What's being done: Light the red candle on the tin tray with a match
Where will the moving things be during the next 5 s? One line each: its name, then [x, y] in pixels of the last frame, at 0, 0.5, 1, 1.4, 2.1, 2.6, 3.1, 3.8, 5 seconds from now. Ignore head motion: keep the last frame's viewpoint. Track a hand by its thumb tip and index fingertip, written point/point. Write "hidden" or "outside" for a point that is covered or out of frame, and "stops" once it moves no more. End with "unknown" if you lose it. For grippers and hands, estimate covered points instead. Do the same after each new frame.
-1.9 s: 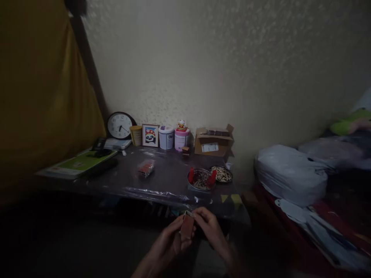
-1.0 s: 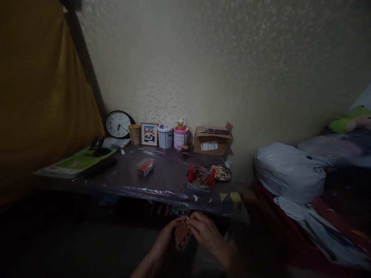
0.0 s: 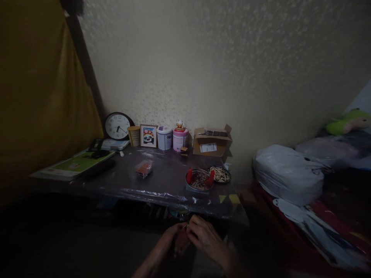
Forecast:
small reddish-brown matchbox: [181, 239] [179, 229] [177, 227] [177, 228] [176, 228] [176, 230] [176, 232] [174, 229] [179, 221]
wooden matchstick: hidden [195, 209] [193, 212] [192, 212] [191, 214] [186, 221] [190, 214] [193, 214] [188, 214]
left hand: [182, 228]/[188, 226] [175, 221]/[182, 213] [174, 219]/[183, 210] [177, 218]/[184, 213] [176, 220]/[183, 215] [178, 220]/[184, 220] [179, 223]/[182, 225] [177, 219]/[181, 221] [179, 218]/[181, 211]
right hand: [189, 233]/[190, 237] [197, 214]/[194, 210] [196, 214]/[196, 215] [196, 214]/[196, 216] [191, 216]/[193, 219] [186, 224]/[187, 227] [191, 219]/[191, 217] [194, 215]/[193, 210] [193, 216]/[187, 215]

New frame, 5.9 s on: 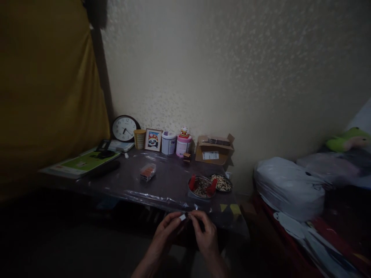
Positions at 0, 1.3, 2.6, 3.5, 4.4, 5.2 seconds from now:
wooden matchstick: [188, 216] hidden [203, 182] [198, 176] stops

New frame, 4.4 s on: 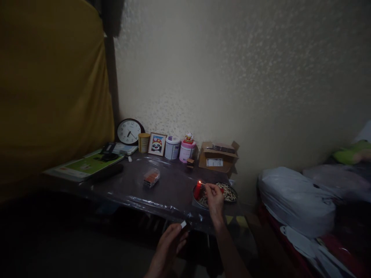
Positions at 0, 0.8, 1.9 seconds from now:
wooden matchstick: [202, 184] [202, 184] [236, 211]
right hand: [207, 185]/[207, 186] [208, 185]/[207, 187] [241, 211]/[242, 216]

